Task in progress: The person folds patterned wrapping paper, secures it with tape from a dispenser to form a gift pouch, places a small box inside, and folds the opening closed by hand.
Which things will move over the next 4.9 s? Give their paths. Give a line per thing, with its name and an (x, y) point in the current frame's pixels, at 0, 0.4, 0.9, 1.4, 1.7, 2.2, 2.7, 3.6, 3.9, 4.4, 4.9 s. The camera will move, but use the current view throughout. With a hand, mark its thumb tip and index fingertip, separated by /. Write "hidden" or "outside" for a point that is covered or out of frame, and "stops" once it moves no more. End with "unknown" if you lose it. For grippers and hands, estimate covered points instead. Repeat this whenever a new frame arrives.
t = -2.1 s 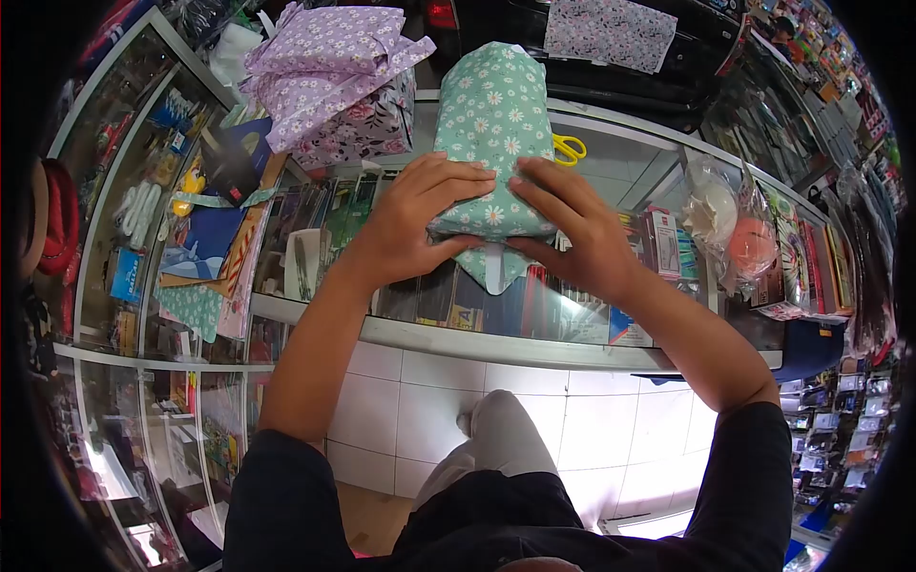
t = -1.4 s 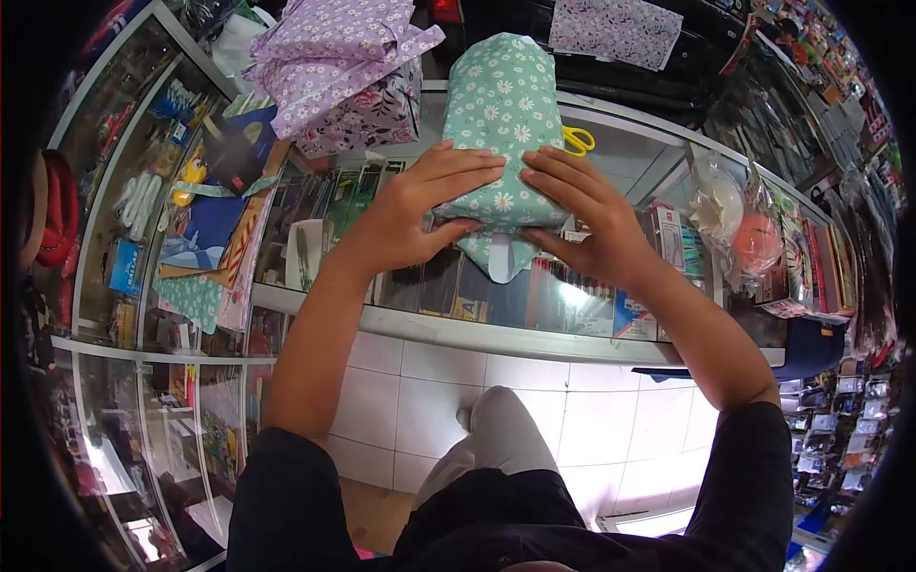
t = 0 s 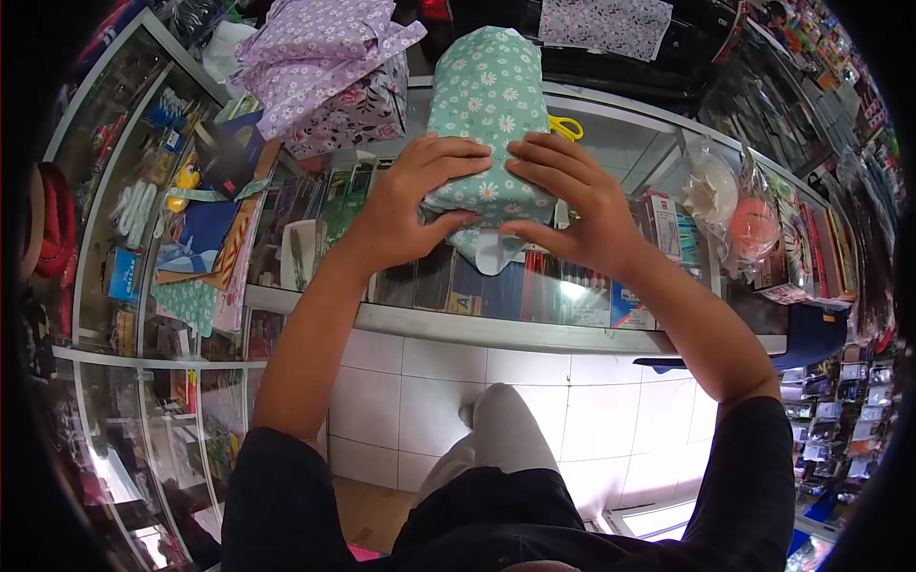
left hand: (470, 220)/(490, 164) (458, 219)/(491, 159) (454, 219)/(496, 174) (430, 233)/(443, 237) (439, 251)/(446, 245) (453, 238)/(443, 235) (469, 220)/(441, 223) (467, 218)/(483, 187) (466, 217)/(494, 157) (456, 220)/(500, 166) (439, 236)/(442, 232)
right hand: (517, 222)/(511, 163) (516, 220)/(511, 168) (526, 225)/(522, 180) (537, 239)/(520, 226) (544, 258)/(529, 233) (528, 252)/(535, 227) (530, 232)/(532, 215) (528, 236)/(540, 220) (525, 221)/(524, 176) (526, 220)/(509, 163) (522, 218)/(509, 163)

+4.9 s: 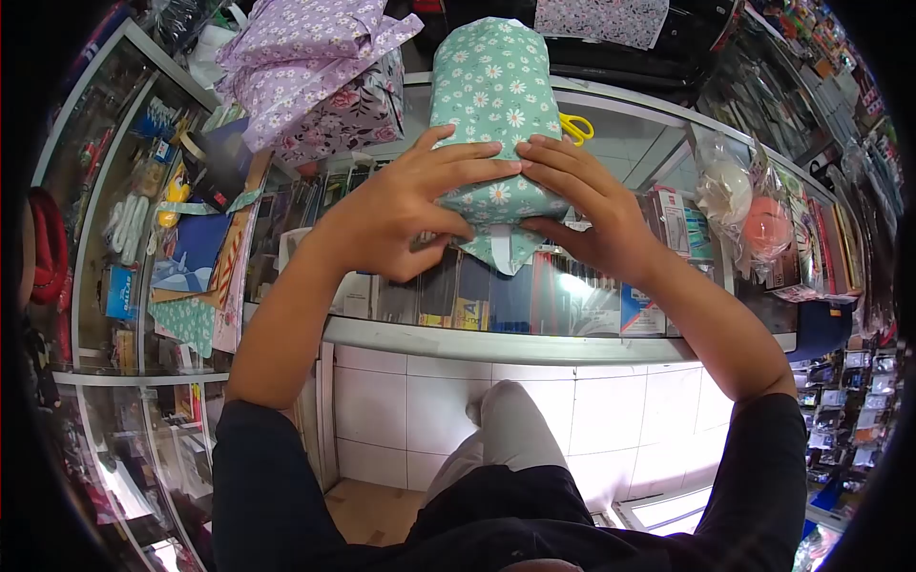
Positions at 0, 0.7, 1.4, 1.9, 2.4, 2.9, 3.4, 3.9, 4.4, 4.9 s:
green daisy-patterned gift package: (495, 124) (497, 121) (498, 120) (497, 116) (497, 112) (496, 109) (495, 107) (495, 106) (498, 111) (493, 113)
left hand: (445, 246)/(449, 243) (471, 252)/(470, 248) (477, 233)/(467, 227) (478, 227)/(487, 216) (484, 216)/(513, 167) (486, 217)/(516, 166) (485, 211)/(517, 169) (485, 211)/(514, 171) (482, 215)/(515, 176) (490, 236)/(506, 139)
right hand: (533, 224)/(519, 168) (536, 225)/(521, 167) (533, 240)/(533, 157) (529, 227)/(535, 152) (527, 223)/(533, 150) (526, 215)/(523, 167) (527, 216)/(520, 169) (523, 218)/(520, 180) (530, 219)/(518, 190) (527, 217)/(518, 195)

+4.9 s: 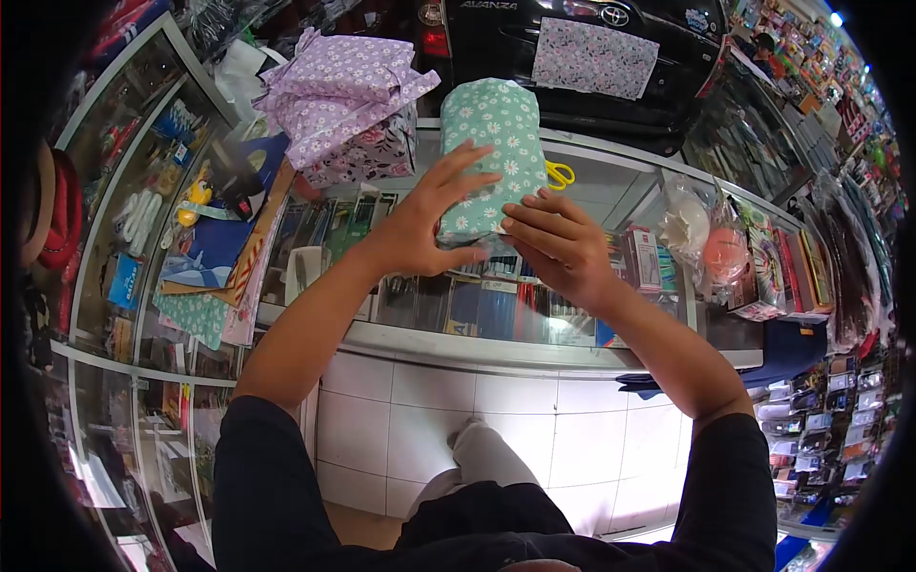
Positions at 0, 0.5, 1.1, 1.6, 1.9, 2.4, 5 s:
green daisy-patterned gift package: (491, 160) (493, 158) (491, 159) (543, 184) (570, 196) (517, 203) (458, 351)
left hand: (483, 259)/(500, 181) (472, 192)/(439, 151) (487, 198)/(479, 189) (508, 229)/(506, 214) (513, 251)/(503, 213) (495, 361)/(385, 260) (342, 334)/(326, 277)
right hand: (513, 244)/(507, 226) (513, 241)/(511, 223) (543, 267)/(524, 245) (587, 300)/(685, 194) (587, 328)/(619, 258) (511, 391)/(562, 310) unknown

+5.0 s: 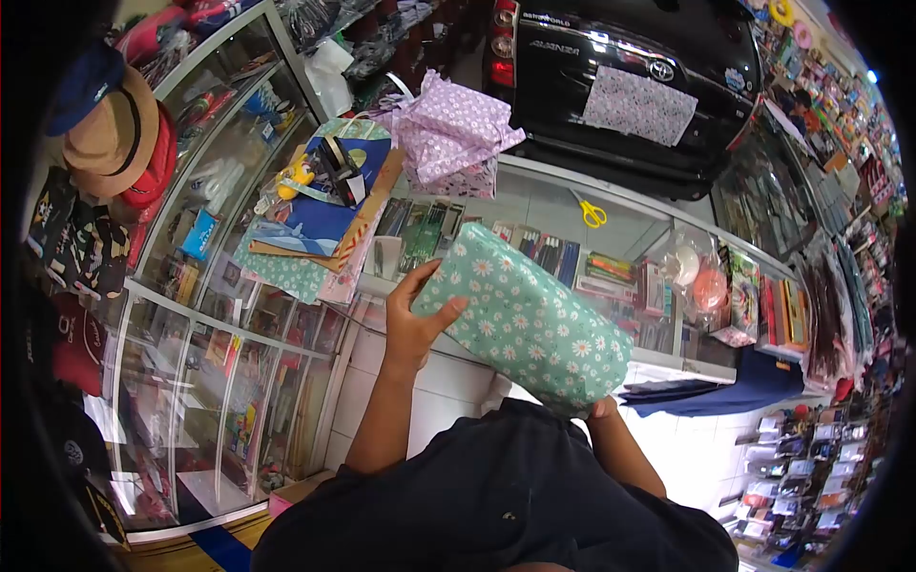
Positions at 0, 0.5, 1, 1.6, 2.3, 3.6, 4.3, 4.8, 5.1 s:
green daisy-patterned gift package: (525, 317) (516, 294) (494, 252) (505, 213) (501, 239) (404, 255) (409, 261) (400, 246) (397, 246)
left hand: (458, 297)/(445, 262) (450, 285)/(440, 251) (435, 263)/(412, 230) (478, 259)/(451, 212) (450, 248)/(428, 217) (370, 237)/(362, 224) stops

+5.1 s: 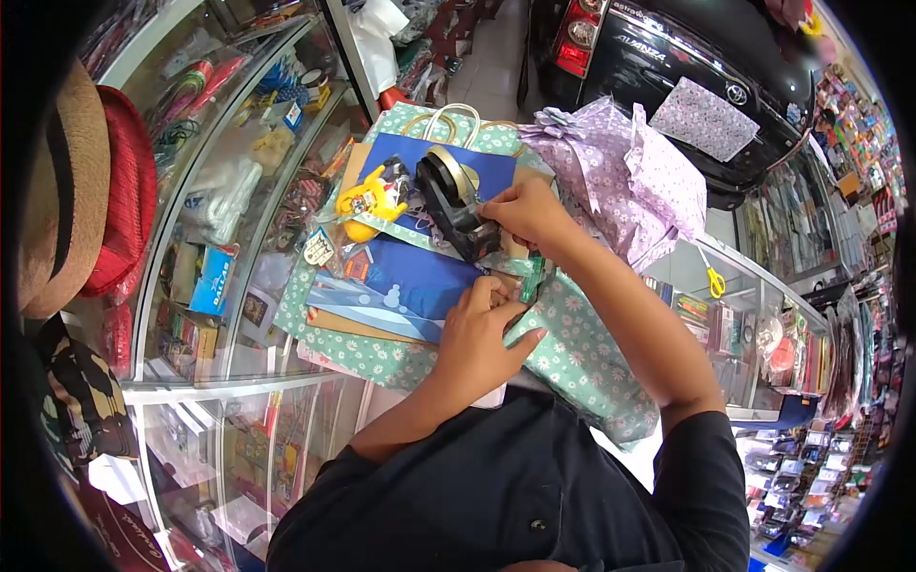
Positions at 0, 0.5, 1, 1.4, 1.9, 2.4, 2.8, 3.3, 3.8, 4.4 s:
piece of clear adhesive tape: hidden hidden hidden (481, 206) (482, 223) (482, 238) (487, 243) (489, 240) (490, 245) (499, 249)
right hand: (478, 213)/(490, 221) (477, 204)/(493, 206) (477, 206)/(483, 204) (480, 205)/(499, 190) (489, 220)/(502, 206) (496, 232)/(512, 225) (499, 244)/(513, 227) (496, 242)/(513, 228) (492, 245)/(513, 232) (512, 242)/(521, 229)

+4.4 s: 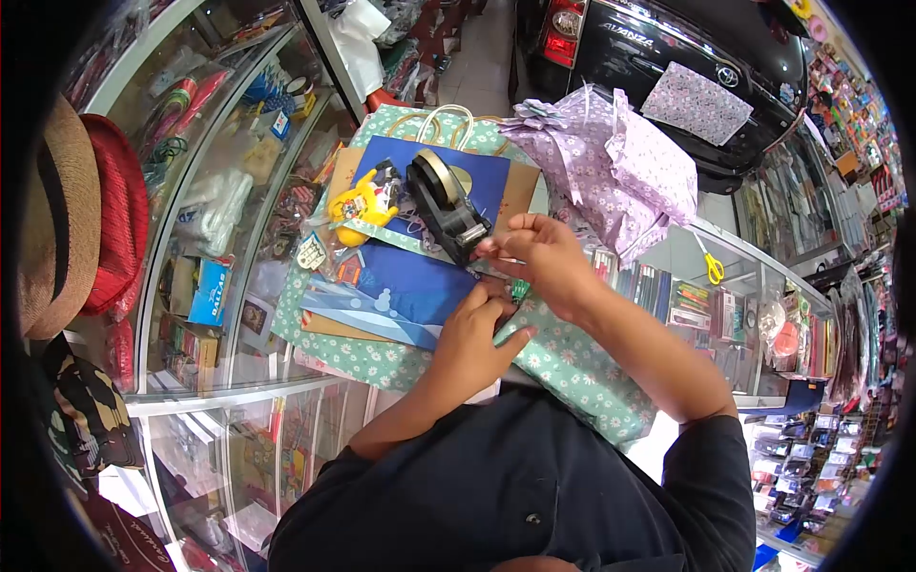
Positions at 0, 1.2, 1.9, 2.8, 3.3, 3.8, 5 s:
green daisy-patterned gift package: (575, 365) (612, 356) (626, 360) (774, 359) (804, 348) (800, 319) (791, 307)
piece of clear adhesive tape: (485, 246) (644, 306) (651, 309) (787, 313) (845, 308) (854, 267) (826, 241)
left hand: (530, 332)/(508, 314) (556, 332)/(537, 317) (580, 352)/(555, 337) (756, 374)/(773, 352) (789, 351)/(819, 333) (785, 327)/(812, 307) (777, 319)/(800, 292)
right hand: (497, 238)/(507, 224) (635, 339)/(652, 284) (642, 342)/(657, 286) (791, 320)/(802, 292) (843, 321)/(857, 288) (859, 283)/(869, 238) (835, 264)/(839, 211)

